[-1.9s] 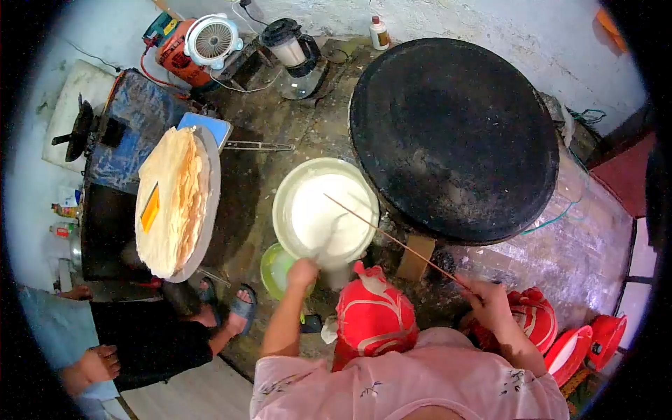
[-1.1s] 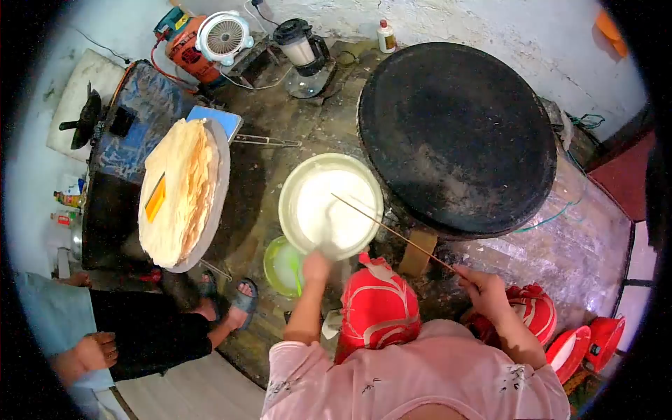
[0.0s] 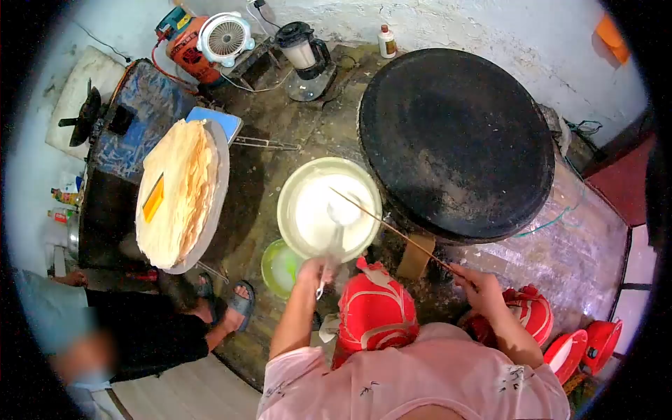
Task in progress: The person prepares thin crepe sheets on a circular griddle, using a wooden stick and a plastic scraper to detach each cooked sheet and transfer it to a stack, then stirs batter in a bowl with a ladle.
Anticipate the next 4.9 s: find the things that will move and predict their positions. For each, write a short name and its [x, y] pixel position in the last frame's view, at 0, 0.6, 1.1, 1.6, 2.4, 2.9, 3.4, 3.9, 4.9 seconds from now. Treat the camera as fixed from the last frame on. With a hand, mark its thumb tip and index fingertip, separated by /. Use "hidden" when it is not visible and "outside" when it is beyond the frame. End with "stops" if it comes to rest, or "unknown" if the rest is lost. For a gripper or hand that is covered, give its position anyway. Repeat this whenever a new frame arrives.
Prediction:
metal ladle: [335, 239] [330, 239] [344, 243] [289, 247] [328, 254] [282, 187] [367, 117] [380, 136] [383, 74]
long flat wooden stick: [402, 236] [403, 234] [404, 230] [418, 224] [430, 236] [435, 215] [466, 167] [443, 143] [435, 134]
left hand: [326, 255]/[333, 258] [319, 261]/[317, 261] [338, 257]/[340, 262] [276, 280]/[292, 282] [322, 267]/[331, 269] [266, 235]/[286, 236] [363, 143]/[371, 147] [390, 169]/[387, 161] [374, 111]/[394, 94]
right hand: [461, 283]/[456, 267] [460, 282]/[456, 266] [461, 282]/[457, 266] [469, 285]/[470, 274] [472, 296]/[473, 288] [475, 279]/[475, 271] [497, 231]/[502, 205] [484, 197]/[479, 174] [472, 171]/[461, 147]

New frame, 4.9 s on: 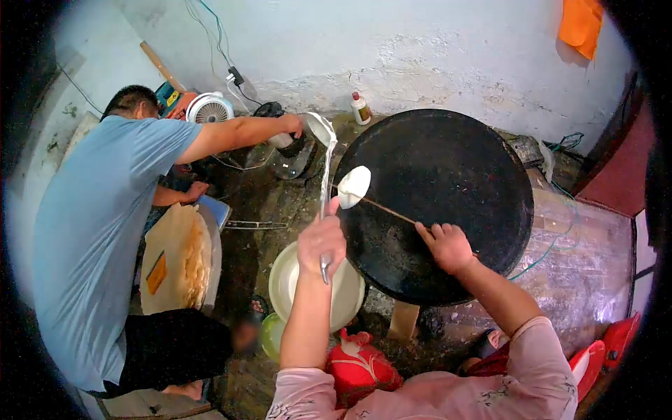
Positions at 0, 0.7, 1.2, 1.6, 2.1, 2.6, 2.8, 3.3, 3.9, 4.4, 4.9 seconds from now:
metal ladle: [326, 181] [306, 293] [314, 294] [314, 296] [312, 298] [313, 299] [312, 298] [312, 298] [309, 296] [304, 297] [288, 300]
long flat wooden stick: [396, 214] [387, 209] [392, 197] [392, 194] [427, 174] [431, 182] [436, 176] hidden hidden [484, 158] [512, 156]
left hand: [322, 215]/[337, 200] [302, 318]/[315, 309] [310, 319]/[320, 312] [311, 320]/[320, 312] [309, 319]/[319, 312] [311, 319]/[319, 312] [309, 320]/[319, 312] [308, 319]/[318, 312] [306, 318]/[316, 312] [299, 316]/[309, 313] [288, 325]/[282, 335]
right hand: [435, 243]/[422, 222] [425, 240]/[414, 221] [425, 229]/[418, 212] [425, 218]/[418, 199] [443, 208]/[439, 190] [449, 220]/[445, 199] [449, 210]/[449, 189] [463, 210]/[467, 190] [462, 221]/[469, 198] [488, 195]/[491, 186] [520, 188]/[520, 175]

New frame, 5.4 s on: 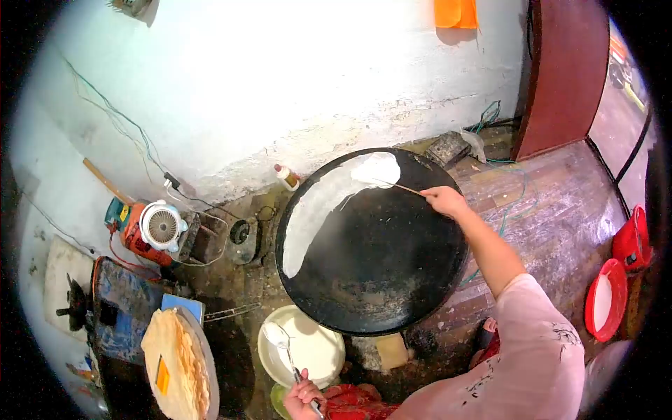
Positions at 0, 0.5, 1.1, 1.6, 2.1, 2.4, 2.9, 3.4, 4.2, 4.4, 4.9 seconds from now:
metal ladle: [290, 359] [287, 359] [285, 362] [284, 366] [280, 371] [276, 373] [275, 378] [275, 380] [265, 387] [266, 388] [269, 391]
long flat wooden stick: [407, 189] [421, 187] [415, 199] [365, 250] [360, 253] [363, 264] [348, 298] [363, 325] [320, 320] [305, 328] [344, 325]
left hand: [297, 383]/[300, 375] [294, 383]/[304, 375] [292, 386]/[304, 377] [291, 390]/[303, 381] [287, 394]/[298, 385] [286, 395]/[297, 387] [283, 397]/[293, 390] [283, 399]/[293, 392] [274, 408]/[283, 401] stops
right hand: [428, 195]/[423, 191] [441, 208]/[437, 204] [433, 225]/[431, 219] [389, 257]/[385, 250] [380, 272]/[378, 265] [389, 280]/[385, 272] [377, 307]/[373, 298] [400, 343]/[396, 332] [342, 358]/[336, 333] [334, 366]/[327, 342] [362, 367]/[358, 342]

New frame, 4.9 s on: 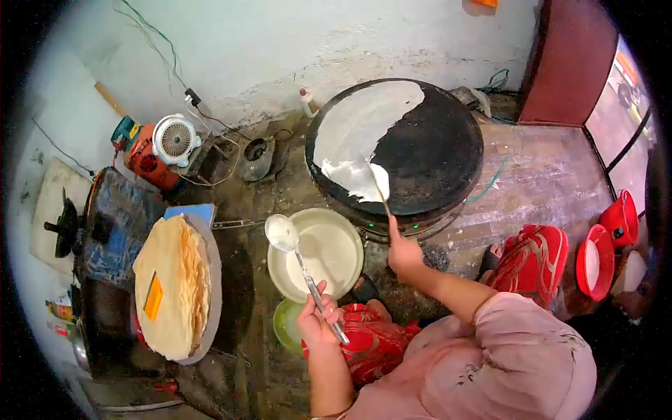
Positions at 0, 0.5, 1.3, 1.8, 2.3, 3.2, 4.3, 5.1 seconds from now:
metal ladle: [302, 268] [306, 265] [321, 257] [333, 244] [338, 234] [346, 216] [343, 216] [332, 235]
long flat wooden stick: [382, 199] [407, 208] [421, 219] [465, 194] [485, 150] [472, 112] [452, 113] [436, 134]
left hand: [306, 294]/[320, 282] [310, 291]/[325, 279] [322, 279]/[336, 268] [333, 267]/[347, 256] [337, 258]/[351, 246] [347, 238]/[360, 226] [346, 241]/[356, 232] [334, 261]/[348, 249]
right hand: [396, 250]/[395, 219] [418, 254]/[421, 227] [455, 235]/[453, 217] [490, 209]/[482, 195] [502, 170]/[493, 160] [490, 122]/[481, 115] [473, 119]/[467, 119] [458, 144]/[453, 144]

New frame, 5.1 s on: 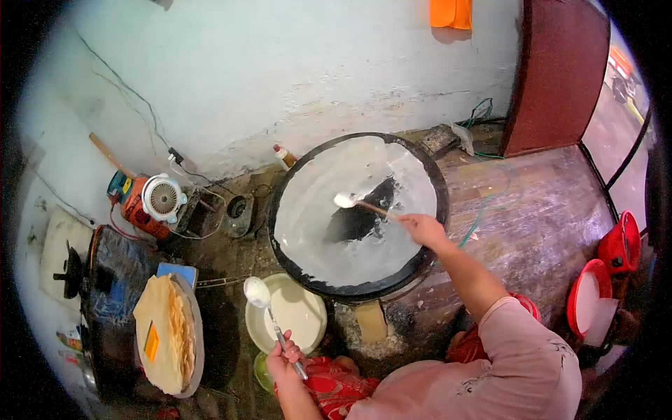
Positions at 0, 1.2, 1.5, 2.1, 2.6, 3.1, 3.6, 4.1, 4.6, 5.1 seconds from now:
metal ladle: [273, 320] [266, 332] [267, 330] [269, 329] [271, 328] [272, 331] [273, 334] [274, 332] [275, 329] [287, 326]
long flat wooden stick: [384, 212] [378, 238] [386, 240] [419, 219] [433, 211] [388, 260] [378, 276] [431, 242] [424, 255] [406, 275]
left hand: [275, 342]/[286, 333] [271, 349]/[282, 342] [271, 349]/[282, 341] [271, 347]/[283, 339] [273, 347]/[284, 339] [274, 347]/[286, 340] [275, 349]/[286, 342] [274, 347]/[287, 340] [275, 346]/[288, 340] [290, 349]/[303, 345]
right hand: [408, 222]/[406, 220] [401, 265]/[391, 251] [410, 266]/[402, 253] [438, 246]/[436, 233] [443, 234]/[438, 229] [413, 267]/[408, 261] [413, 292]/[400, 278] [446, 278]/[443, 261] [447, 268]/[443, 262] [426, 289]/[423, 282]

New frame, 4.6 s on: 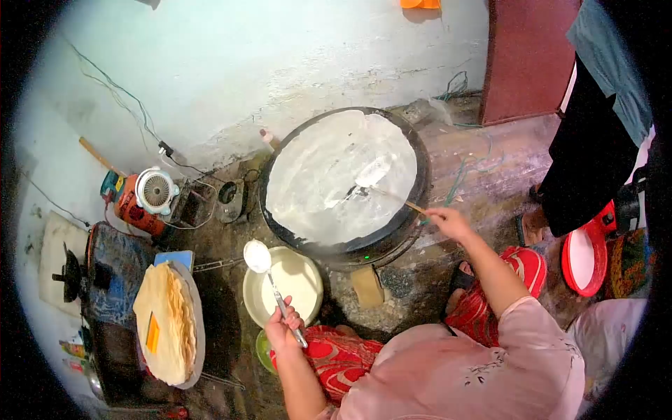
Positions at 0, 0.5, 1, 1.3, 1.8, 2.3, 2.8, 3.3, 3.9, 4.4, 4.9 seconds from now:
metal ladle: [273, 286] [285, 275] [327, 251] [329, 253] [253, 257] [276, 310] [292, 304] stops
long flat wooden stick: [410, 205] [394, 224] [388, 230] [368, 240] [386, 230] [404, 229] [407, 241] [382, 207] [381, 175] [394, 171] [398, 176]
left hand: [275, 306]/[287, 298] [290, 302]/[302, 297] [332, 271]/[339, 275] [335, 269]/[343, 268] [253, 292]/[264, 275] [270, 320]/[282, 318] [265, 319]/[271, 320] [278, 243]/[283, 236] [313, 244]/[318, 240] [317, 245]/[322, 239] [319, 248]/[325, 242]
right hand: [433, 214]/[429, 211] [415, 235]/[413, 230] [406, 248]/[401, 242] [392, 261]/[386, 255] [404, 251]/[401, 248] [426, 254]/[422, 240] [420, 262]/[412, 250] [402, 237]/[399, 219] [391, 183]/[387, 178] [405, 183]/[400, 177] [409, 197]/[405, 187]

